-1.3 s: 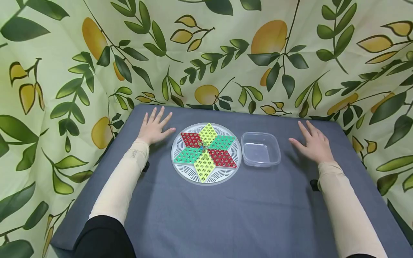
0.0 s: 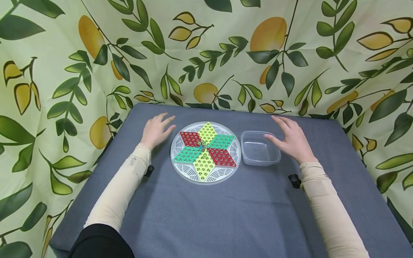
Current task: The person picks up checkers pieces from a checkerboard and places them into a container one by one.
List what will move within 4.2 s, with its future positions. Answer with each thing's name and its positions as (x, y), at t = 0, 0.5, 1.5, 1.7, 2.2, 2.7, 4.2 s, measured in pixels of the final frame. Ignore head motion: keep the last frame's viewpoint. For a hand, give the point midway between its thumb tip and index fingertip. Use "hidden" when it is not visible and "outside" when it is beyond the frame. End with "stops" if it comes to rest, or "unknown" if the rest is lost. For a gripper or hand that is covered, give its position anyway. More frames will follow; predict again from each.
left hand: (175, 121) (179, 125) (180, 131) stops
right hand: (272, 127) (255, 131) (218, 146) (212, 149) (204, 154) (205, 158) (207, 152)

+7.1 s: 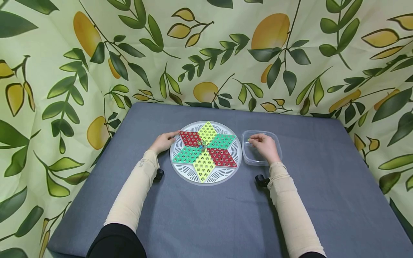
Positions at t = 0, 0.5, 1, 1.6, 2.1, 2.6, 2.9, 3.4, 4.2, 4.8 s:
dark glass checkers marble: (207, 146) (207, 146) (207, 146) (207, 146) (207, 146) (207, 146) (207, 146) (207, 145) (207, 146) (224, 131)
right hand: (253, 140) (254, 137) (256, 135) (250, 131) (238, 129) (215, 139) (210, 144) (208, 145) (210, 145) (227, 131)

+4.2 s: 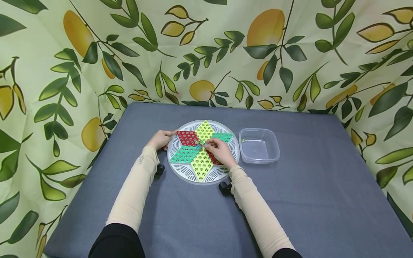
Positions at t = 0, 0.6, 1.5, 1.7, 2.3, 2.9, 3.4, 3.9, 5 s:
dark glass checkers marble: (205, 145) (220, 129) (245, 133) (246, 136) (245, 138) hidden hidden hidden hidden
right hand: (207, 144) (224, 130) (248, 133) (248, 137) (248, 138) (247, 134) (241, 130) (220, 135) (202, 148)

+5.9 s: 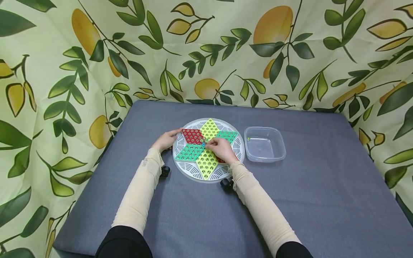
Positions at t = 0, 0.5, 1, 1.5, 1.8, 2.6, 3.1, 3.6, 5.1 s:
red checkers marble: (206, 145) (211, 138) (229, 131) (247, 131) (249, 135) (249, 139) stops
right hand: (207, 147) (212, 140) (231, 131) (250, 131) (252, 136) (254, 138) (255, 137) (250, 131) (208, 138)

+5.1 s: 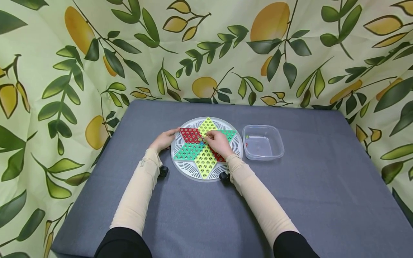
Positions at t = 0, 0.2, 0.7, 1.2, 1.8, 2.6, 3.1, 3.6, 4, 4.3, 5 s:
green checkers marble: (201, 140) (201, 140) (201, 140) (204, 139) (207, 136) (218, 129) (229, 129) (240, 128) (247, 129) (249, 131) (249, 134)
right hand: (206, 137) (205, 137) (206, 140) (206, 140) (209, 137) (219, 131) (231, 130) (243, 129) (250, 130) (253, 131) (253, 135)

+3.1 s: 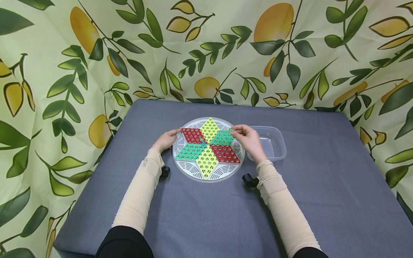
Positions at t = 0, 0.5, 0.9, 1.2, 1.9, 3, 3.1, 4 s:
green checkers marble: (231, 130) (243, 129) (249, 130) (252, 131) (252, 135) stops
right hand: (233, 131) (245, 130) (252, 131) (255, 132) (256, 136) (255, 135) (255, 135) (241, 133)

